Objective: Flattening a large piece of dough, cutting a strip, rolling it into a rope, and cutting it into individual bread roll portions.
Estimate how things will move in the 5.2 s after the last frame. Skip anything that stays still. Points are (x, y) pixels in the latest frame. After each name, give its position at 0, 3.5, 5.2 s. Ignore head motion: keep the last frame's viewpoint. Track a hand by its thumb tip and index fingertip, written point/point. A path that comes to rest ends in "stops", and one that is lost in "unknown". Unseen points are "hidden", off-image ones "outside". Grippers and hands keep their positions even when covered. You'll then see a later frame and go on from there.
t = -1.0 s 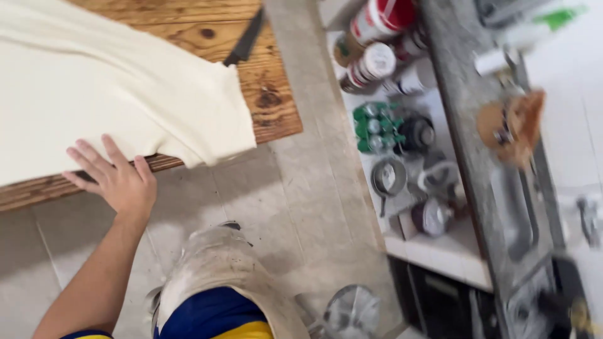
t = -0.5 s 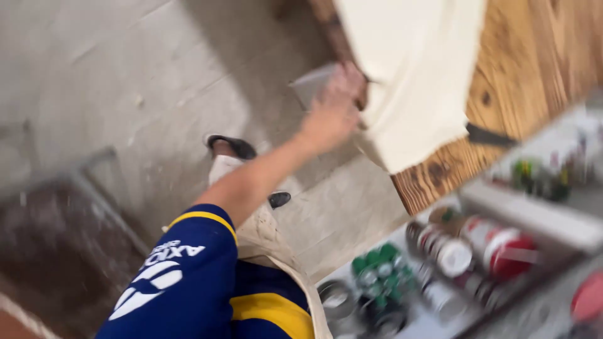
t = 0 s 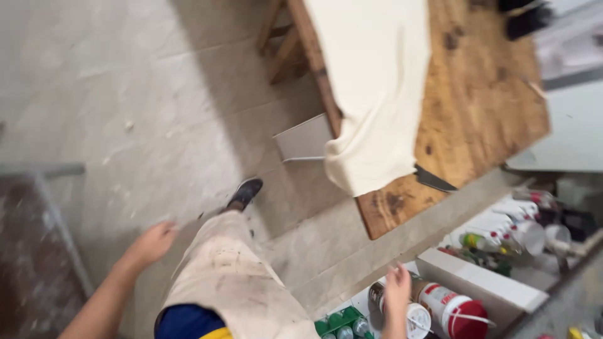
large dough sheet: (372, 80) (381, 43) outside
left hand: (178, 228)/(180, 222) (359, 224)/(356, 199) (192, 146)/(195, 142)
right hand: (385, 257)/(395, 251) (471, 156)/(465, 152) (348, 106)/(367, 93)

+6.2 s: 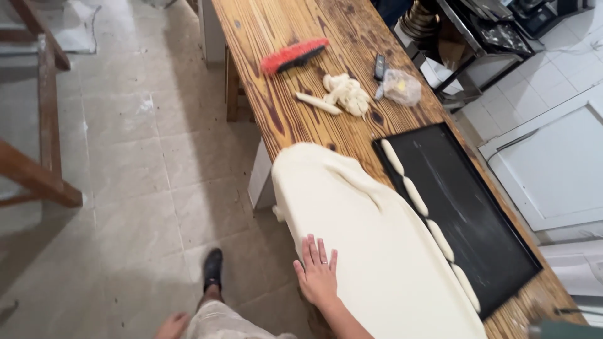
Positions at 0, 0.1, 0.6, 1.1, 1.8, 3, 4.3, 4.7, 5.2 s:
large dough sheet: (377, 254) (364, 239) (342, 205) (344, 213) (333, 196) (354, 179) (394, 235) (394, 235) (379, 207)
black baking tray with rolls: (457, 217) (457, 217) (457, 217) (457, 217) (457, 217) (457, 217) (438, 196) (450, 194) (448, 197)
left hand: (205, 297)/(207, 303) (222, 267)/(220, 263) (265, 187)/(280, 202) (251, 182)/(269, 200) (268, 196)/(277, 194) (273, 129)/(276, 110) (404, 134)/(384, 135) (400, 138)/(399, 132) (331, 186)/(345, 172)
right hand: (296, 262)/(305, 238) (287, 241)/(297, 220) (284, 225)/(296, 208) (301, 223)/(303, 209) (333, 155)/(347, 156) (323, 155)/(333, 145) (485, 306)/(474, 315) (483, 281)/(497, 293) (380, 196)/(393, 191)

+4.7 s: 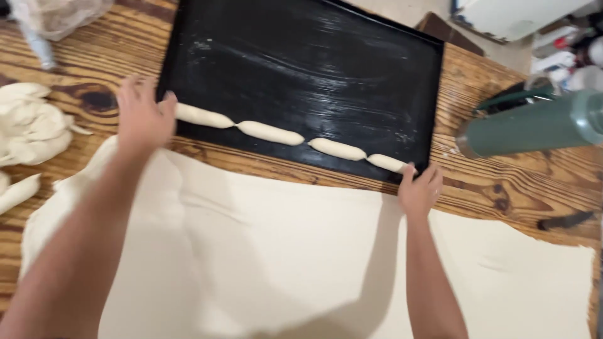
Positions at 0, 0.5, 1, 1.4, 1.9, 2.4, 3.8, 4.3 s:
large dough sheet: (292, 259) (249, 255) (229, 265) (233, 268) (217, 288) (240, 281) (368, 302) (424, 292)
left hand: (170, 96)/(157, 85) (174, 297)/(166, 265) (192, 273)/(182, 240) (68, 222)/(27, 210) outside outside/(122, 335) outside outside
right hand: (410, 167)/(429, 163) (237, 231)/(243, 202) (192, 155)/(208, 150) (154, 251)/(160, 216) outside/(137, 308) outside outside outside

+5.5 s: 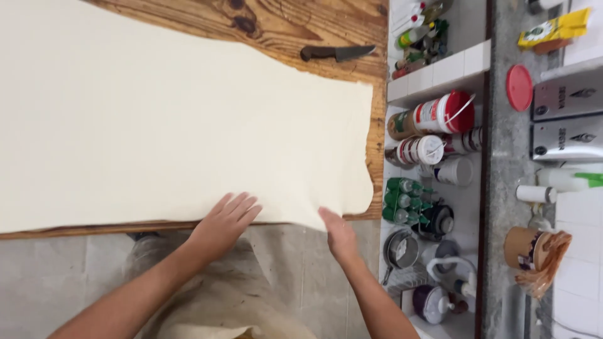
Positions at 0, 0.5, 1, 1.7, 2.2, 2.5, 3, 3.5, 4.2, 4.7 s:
large dough sheet: (170, 132) (83, 143) outside outside outside outside outside outside outside outside
left hand: (240, 231)/(258, 209) (70, 261)/(43, 236) outside outside unknown
right hand: (329, 221)/(319, 209) (260, 220)/(268, 193) outside outside outside outside outside outside outside outside

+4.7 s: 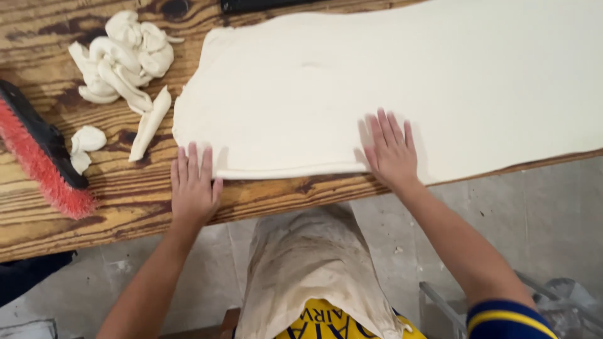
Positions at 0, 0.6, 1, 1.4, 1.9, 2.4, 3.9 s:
large dough sheet: (386, 94) (437, 85) (442, 82) (485, 73) (542, 61) (555, 53) outside
left hand: (223, 180)/(210, 152) (335, 191)/(335, 162) (411, 187)/(417, 160) (456, 170)/(460, 141) (530, 167)/(541, 139) (592, 145)/outside outside
right hand: (364, 153)/(370, 123) (420, 169)/(423, 138) (457, 151)/(462, 120) (514, 127)/(525, 98) (572, 135)/(585, 105) outside outside

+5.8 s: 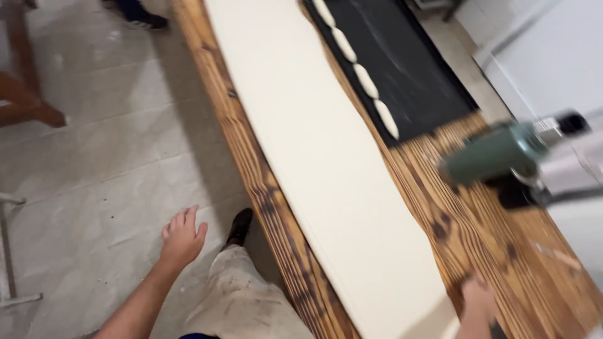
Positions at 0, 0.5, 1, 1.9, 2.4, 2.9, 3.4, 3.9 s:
large dough sheet: (330, 169) (330, 169) (268, 45) (250, 18) (277, 60) (298, 108) (324, 165) (389, 258)
dark-handled kitchen knife: (492, 325) hidden hidden outside (222, 20) (265, 94) (353, 246) outside
left hand: (206, 222)/(197, 205) (208, 53)/(199, 41) outside outside (207, 4)/(204, 11) unknown

